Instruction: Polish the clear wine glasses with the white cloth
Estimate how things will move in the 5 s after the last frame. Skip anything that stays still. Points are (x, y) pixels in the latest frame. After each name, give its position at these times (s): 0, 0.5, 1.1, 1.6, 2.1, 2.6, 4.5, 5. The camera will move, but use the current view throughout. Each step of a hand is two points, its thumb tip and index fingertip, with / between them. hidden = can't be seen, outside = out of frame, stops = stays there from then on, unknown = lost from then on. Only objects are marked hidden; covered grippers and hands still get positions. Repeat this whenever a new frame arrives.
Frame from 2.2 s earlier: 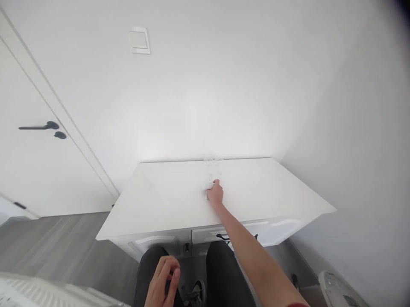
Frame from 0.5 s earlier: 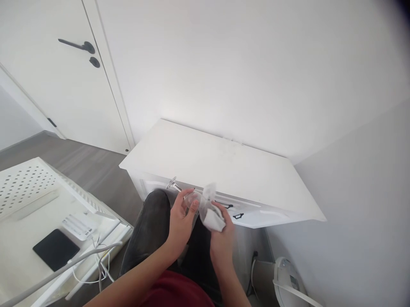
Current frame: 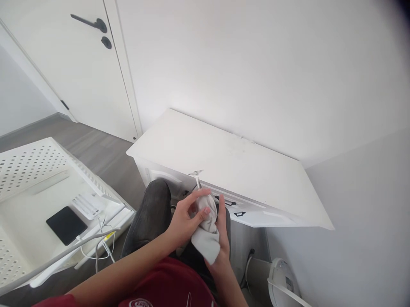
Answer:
white cloth: (207, 232) (208, 217) (232, 227) (233, 241) (233, 226) (237, 230) hidden hidden
clear wine glass: (201, 192) (222, 210) (270, 285) outside (256, 301) (228, 261) hidden hidden
left hand: (209, 207)/(211, 193) (215, 206)/(212, 197) (209, 221)/(208, 213) (212, 212)/(197, 219) (205, 216)/(196, 224) (199, 219)/(192, 227) unknown
right hand: (210, 217)/(221, 197) (203, 230)/(207, 209) (238, 227)/(236, 208) (232, 244)/(226, 234) (254, 234)/(251, 208) (232, 242)/(244, 232) unknown

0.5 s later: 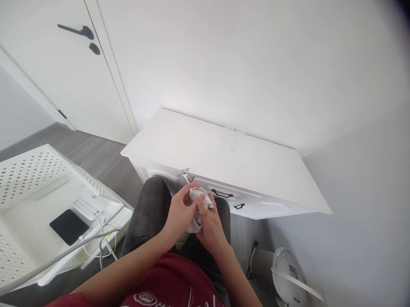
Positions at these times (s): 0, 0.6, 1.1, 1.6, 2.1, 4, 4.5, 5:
white cloth: (199, 207) (222, 214) (222, 227) (221, 213) (226, 216) hidden hidden hidden
clear wine glass: (192, 188) (228, 245) (235, 277) (211, 256) (196, 230) hidden hidden (171, 247)
left hand: (204, 195)/(203, 188) (198, 210)/(197, 202) (198, 199)/(186, 207) (193, 204)/(186, 213) (189, 208)/(184, 217) unknown
right hand: (195, 220)/(197, 199) (227, 213)/(226, 196) (222, 230)/(213, 219) (240, 217)/(239, 194) (220, 227)/(233, 218) unknown

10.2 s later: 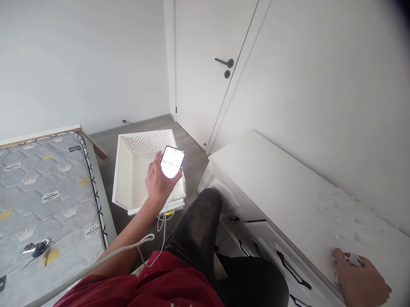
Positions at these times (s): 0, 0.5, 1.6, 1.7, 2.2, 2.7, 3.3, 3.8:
right hand: (331, 247)/(342, 247) (332, 252)/(345, 257) (334, 254)/(344, 259) (334, 254)/(344, 260) (334, 256)/(345, 259) (332, 251)/(344, 260) (332, 249)/(343, 258) (335, 256)/(346, 261)

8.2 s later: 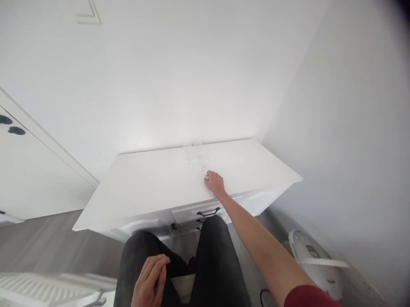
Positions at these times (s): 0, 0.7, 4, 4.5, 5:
white cloth: (207, 177) (205, 171) (192, 178) (205, 164) (202, 163)
left hand: (163, 270)/(172, 263) (171, 253)/(174, 249) unknown
right hand: (206, 179)/(207, 178) (202, 172)/(205, 171) (191, 180)/(190, 177) (198, 165)/(201, 160) (197, 164)/(197, 158)

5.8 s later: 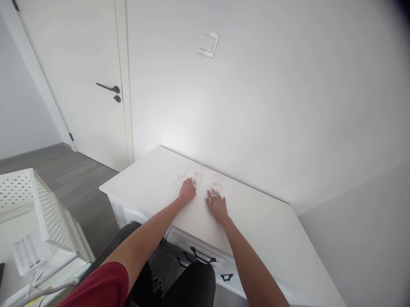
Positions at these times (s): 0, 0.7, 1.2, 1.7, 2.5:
white cloth: (211, 200) (193, 203) (198, 208) (195, 245) outside
clear wine glass: (197, 179) (178, 187) (174, 187) stops
clear wine glass: (216, 188) (197, 193) (191, 197) stops
left hand: (194, 189)/(195, 181) (175, 196)/(176, 195) (166, 207)/(168, 201) (157, 273)/(159, 277) (141, 269)/(141, 275)
right hand: (207, 199)/(208, 192) (188, 204)/(190, 197) (194, 207)/(198, 201) (214, 244)/(209, 234) outside

